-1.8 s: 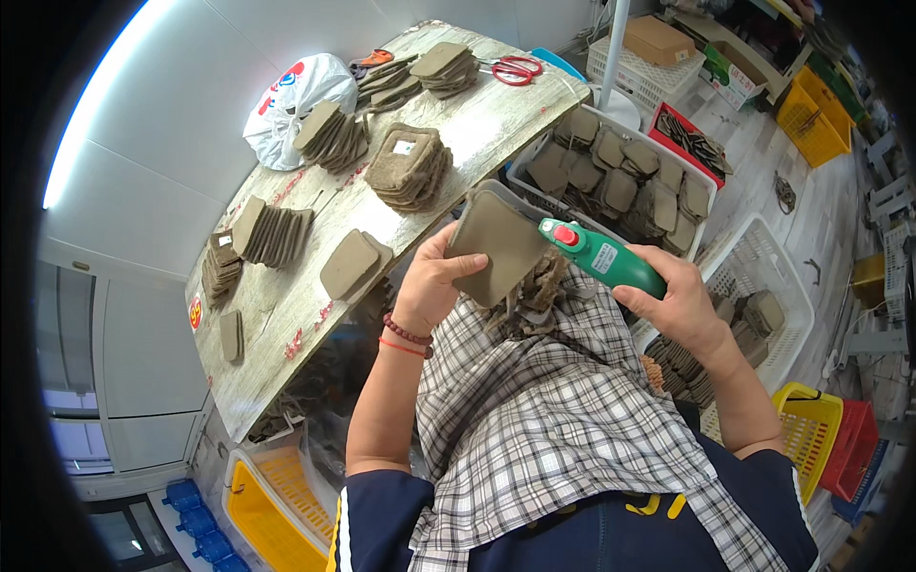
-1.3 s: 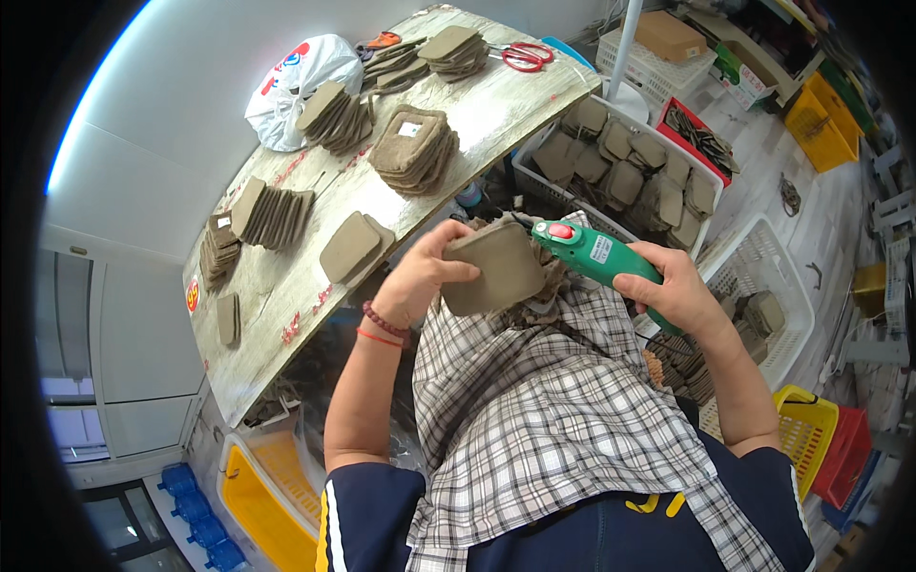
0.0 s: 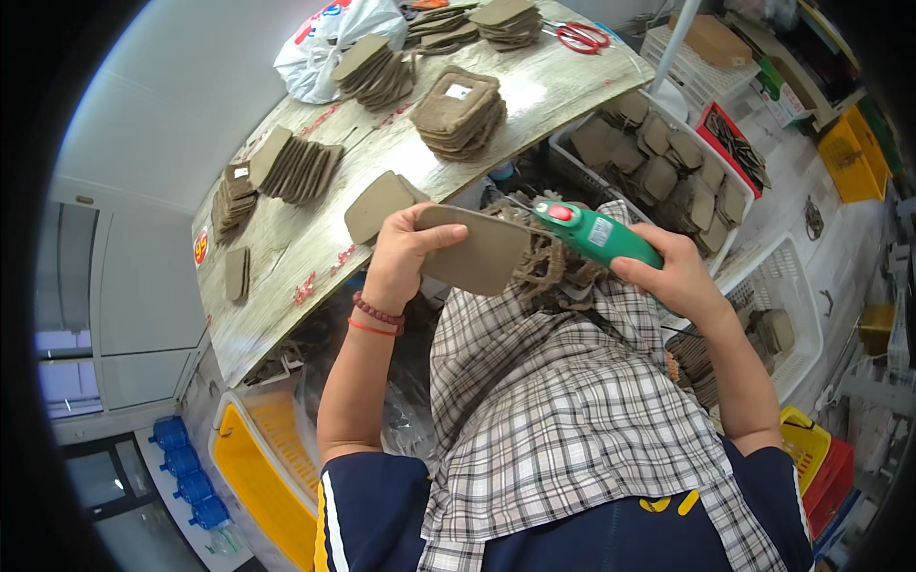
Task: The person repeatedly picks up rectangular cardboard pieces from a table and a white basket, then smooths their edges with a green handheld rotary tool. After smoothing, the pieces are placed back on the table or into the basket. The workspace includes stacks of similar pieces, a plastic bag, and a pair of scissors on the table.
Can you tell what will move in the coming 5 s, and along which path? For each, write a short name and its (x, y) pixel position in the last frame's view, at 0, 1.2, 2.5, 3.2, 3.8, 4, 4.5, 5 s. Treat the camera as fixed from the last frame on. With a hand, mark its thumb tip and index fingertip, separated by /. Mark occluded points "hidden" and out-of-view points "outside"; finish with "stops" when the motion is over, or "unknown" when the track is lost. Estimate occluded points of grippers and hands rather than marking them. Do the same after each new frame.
green handheld electric cutter: (598, 236) (612, 224) (624, 206) (645, 197) (665, 217) (664, 238) (640, 231) (641, 253)
olive-brown rectangular pad: (474, 250) (375, 208) stops
olive-brown rectangular pad: (454, 102) (454, 102) (471, 97) (547, 129) (553, 179) (549, 196) (562, 228) (512, 232)
left hand: (462, 230)/(461, 221) (421, 144)/(398, 120) (467, 115)/(450, 98) (545, 150)/(534, 129) (539, 194)/(540, 165) (527, 202)/(532, 169) (545, 235)/(550, 201) (502, 213)/(495, 197)
right hand: (615, 268)/(614, 247) (622, 245)/(621, 244) (629, 243)/(633, 226) (647, 231)/(650, 217) (678, 250)/(676, 231) (676, 275)/(680, 241) (649, 266)/(653, 245) (656, 278)/(649, 268)

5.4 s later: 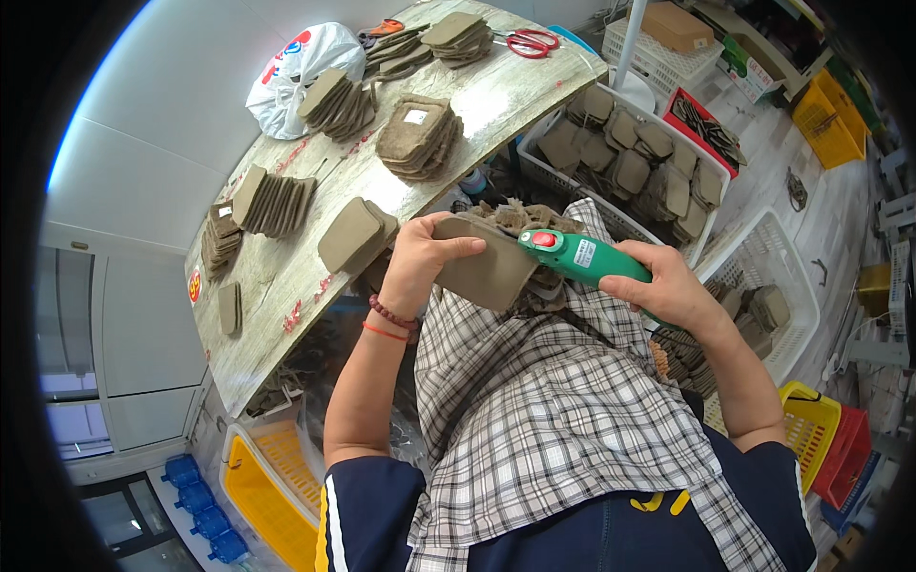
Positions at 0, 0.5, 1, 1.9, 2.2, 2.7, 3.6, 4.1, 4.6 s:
green handheld electric cutter: (584, 257) (556, 246) (565, 253) (563, 254) (545, 230) (544, 258) (572, 215) (584, 224) (572, 215)
olive-brown rectangular pad: (485, 263) (509, 285) (478, 262) (457, 265) (465, 261) (423, 236) (341, 233) stops
olive-brown rectangular pad: (414, 129) (414, 129) (414, 129) (414, 129) (414, 129) (414, 129) (414, 129) (420, 120) (368, 110)
left hand: (481, 244)/(478, 229) (507, 260)/(504, 240) (474, 243)/(472, 231) (449, 245)/(444, 236) (449, 245)/(448, 234) (394, 242)/(392, 226) (323, 238)/(313, 234) (428, 141)/(400, 121) (378, 134)/(374, 117)
right hand: (602, 285)/(602, 269) (578, 274)/(578, 259) (584, 283)/(586, 256) (584, 282)/(583, 251) (562, 264)/(566, 243) (559, 285)/(565, 271) (584, 242)/(587, 236) (591, 248)/(596, 241) (581, 242)/(586, 232)

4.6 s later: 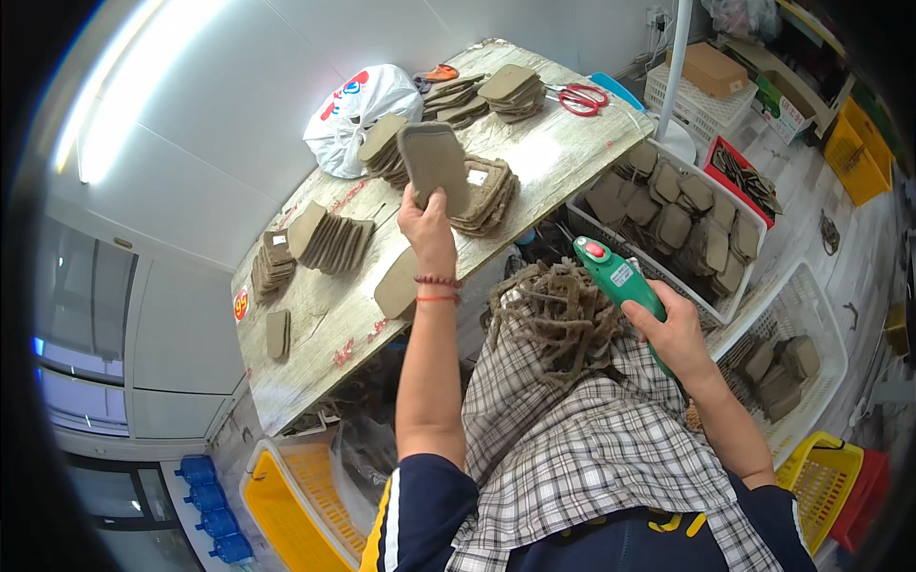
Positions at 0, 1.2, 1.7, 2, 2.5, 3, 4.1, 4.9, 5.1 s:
green handheld electric cutter: (620, 280) (652, 257) (666, 297) (650, 299) (651, 313) (638, 326) (621, 299) (625, 283) (619, 273)
olive-brown rectangular pad: (434, 167) (568, 234) (562, 265) (572, 289) (541, 309) (528, 322) (394, 277) stops
olive-brown rectangular pad: (482, 189) (482, 189) (482, 189) (482, 189) (482, 189) (482, 189) (482, 189) (445, 155) (460, 182)
left hand: (442, 189)/(437, 172) (568, 250)/(558, 228) (545, 275)/(544, 244) (559, 296)/(559, 265) (530, 301)/(522, 281) (519, 300)/(518, 291) (379, 274)/(367, 262) (444, 181)/(446, 167) (457, 194)/(443, 179)
right hand: (626, 307)/(631, 296) (656, 289)/(658, 279) (677, 329)/(681, 300) (659, 332)/(667, 301) (665, 338)/(662, 328) (654, 351)/(651, 337) (633, 322)/(629, 314) (632, 307)/(633, 300) (624, 302)/(629, 289)

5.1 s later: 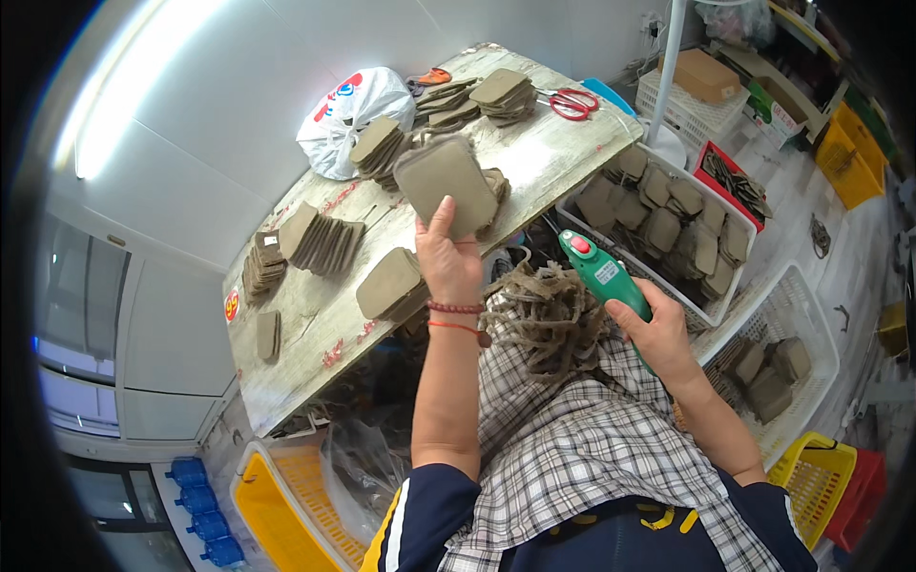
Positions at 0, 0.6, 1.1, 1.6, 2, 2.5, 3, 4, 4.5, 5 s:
green handheld electric cutter: (605, 276) (628, 277) (648, 265) (657, 307) (638, 305) (640, 315) (625, 325) (610, 292) (616, 294) (614, 278)
olive-brown rectangular pad: (447, 186) (529, 205) (558, 244) (555, 275) (562, 302) (524, 306) (533, 325) (386, 282) stops
olive-brown rectangular pad: (497, 187) (497, 187) (497, 187) (497, 187) (497, 187) (497, 187) (497, 187) (497, 187) (470, 188) (517, 203)
left hand: (444, 198)/(431, 183) (537, 223)/(518, 203) (561, 264)/(551, 235) (543, 288)/(545, 251) (553, 312)/(555, 276) (516, 290)/(509, 276) (530, 309)/(528, 294) (382, 267)/(360, 243) (468, 215)/(456, 189) (489, 212)/(477, 195)
right hand: (610, 305)/(615, 292) (631, 307)/(637, 288) (657, 300)/(656, 287) (667, 342)/(675, 306) (645, 338)/(654, 311) (654, 341)/(650, 331) (641, 351)/(641, 330) (620, 312)/(620, 309) (626, 315)/(625, 309) (619, 308)/(625, 292)

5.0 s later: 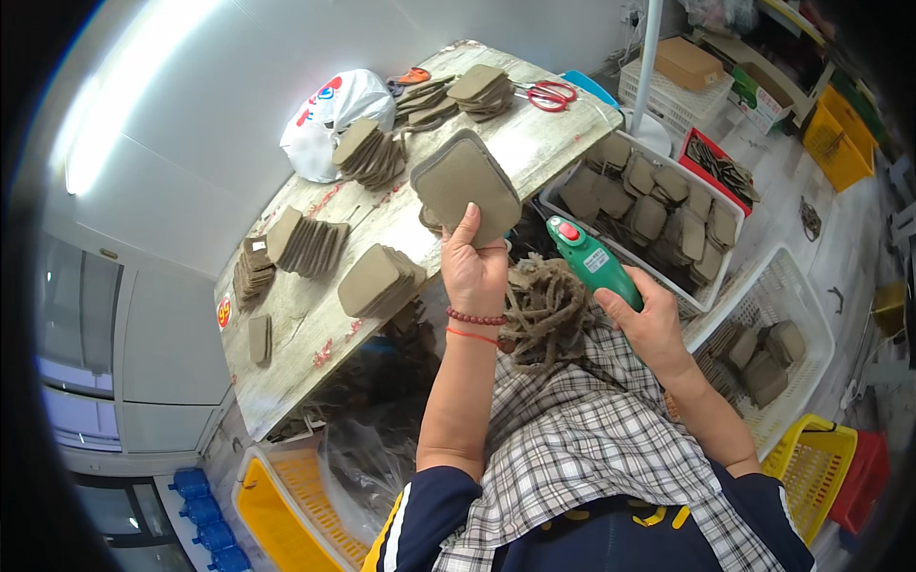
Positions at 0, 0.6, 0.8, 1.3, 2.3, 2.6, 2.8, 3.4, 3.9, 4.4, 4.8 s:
green handheld electric cutter: (594, 265) (613, 261) (618, 255) (637, 282) (614, 305) (605, 312) (599, 316) (562, 298) (556, 317) (562, 285) (595, 285)
olive-brown rectangular pad: (467, 187) (523, 208) (538, 225) (529, 261) (498, 300) (498, 308) (508, 318) (506, 332) (453, 322) (351, 274) (363, 272)
left hand: (466, 205)/(455, 189) (528, 229)/(515, 209) (542, 245)/(532, 225) (517, 276)/(517, 241) (489, 288)/(485, 271) (490, 292)/(488, 280) (503, 303)/(502, 289) (498, 317)/(501, 303) (448, 305)/(448, 297) (344, 274)/(329, 263) (472, 205)/(442, 192)
right hand: (599, 294)/(606, 279) (616, 293)/(623, 273) (621, 285)/(627, 270) (648, 311)/(648, 287) (629, 327)/(626, 319) (620, 337)/(620, 320) (613, 343)/(615, 321) (580, 328)/(581, 309) (572, 345)/(575, 310) (576, 312)/(579, 294) (604, 310)/(607, 297)

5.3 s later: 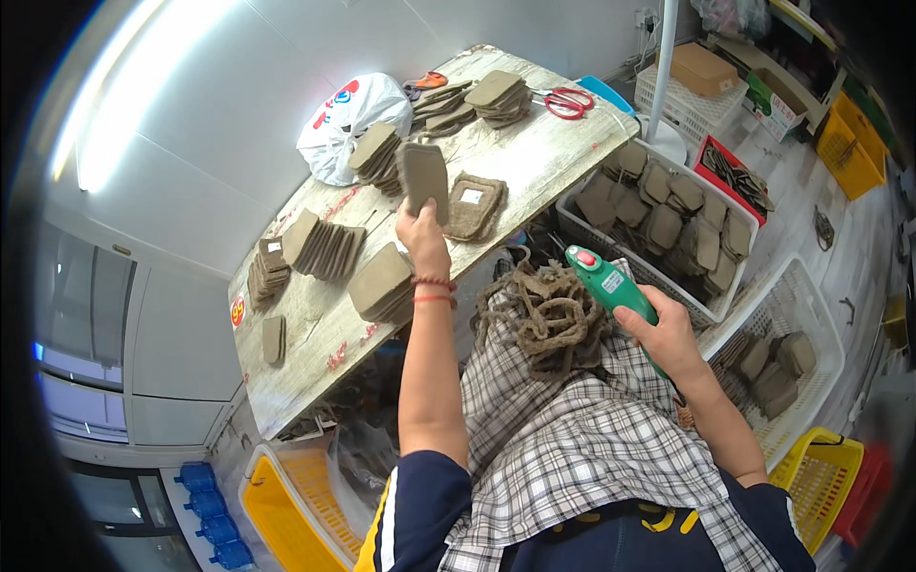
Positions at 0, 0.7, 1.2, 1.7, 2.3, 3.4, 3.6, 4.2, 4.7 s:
green handheld electric cutter: (611, 286) (625, 278) (639, 257) (653, 294) (632, 297) (602, 328) (583, 327) (612, 300) (611, 302)
olive-brown rectangular pad: (424, 180) (525, 199) (561, 236) (549, 265) (557, 299) (530, 340) (524, 359) (379, 274) (379, 274)
left hand: (430, 200)/(430, 191) (524, 218)/(516, 201) (560, 254)/(555, 234) (532, 274)/(531, 246) (540, 306)/(544, 277) (526, 321)/(527, 308) (526, 337)/(528, 321) (370, 264)/(354, 240) (459, 216)/(458, 197)
right hand: (617, 313)/(622, 299) (627, 309)/(635, 290) (643, 290)/(645, 275) (664, 325)/(667, 296) (643, 328)/(645, 314) (619, 354)/(617, 330) (600, 353)/(601, 334) (622, 321)/(623, 310) (619, 324)/(622, 313)

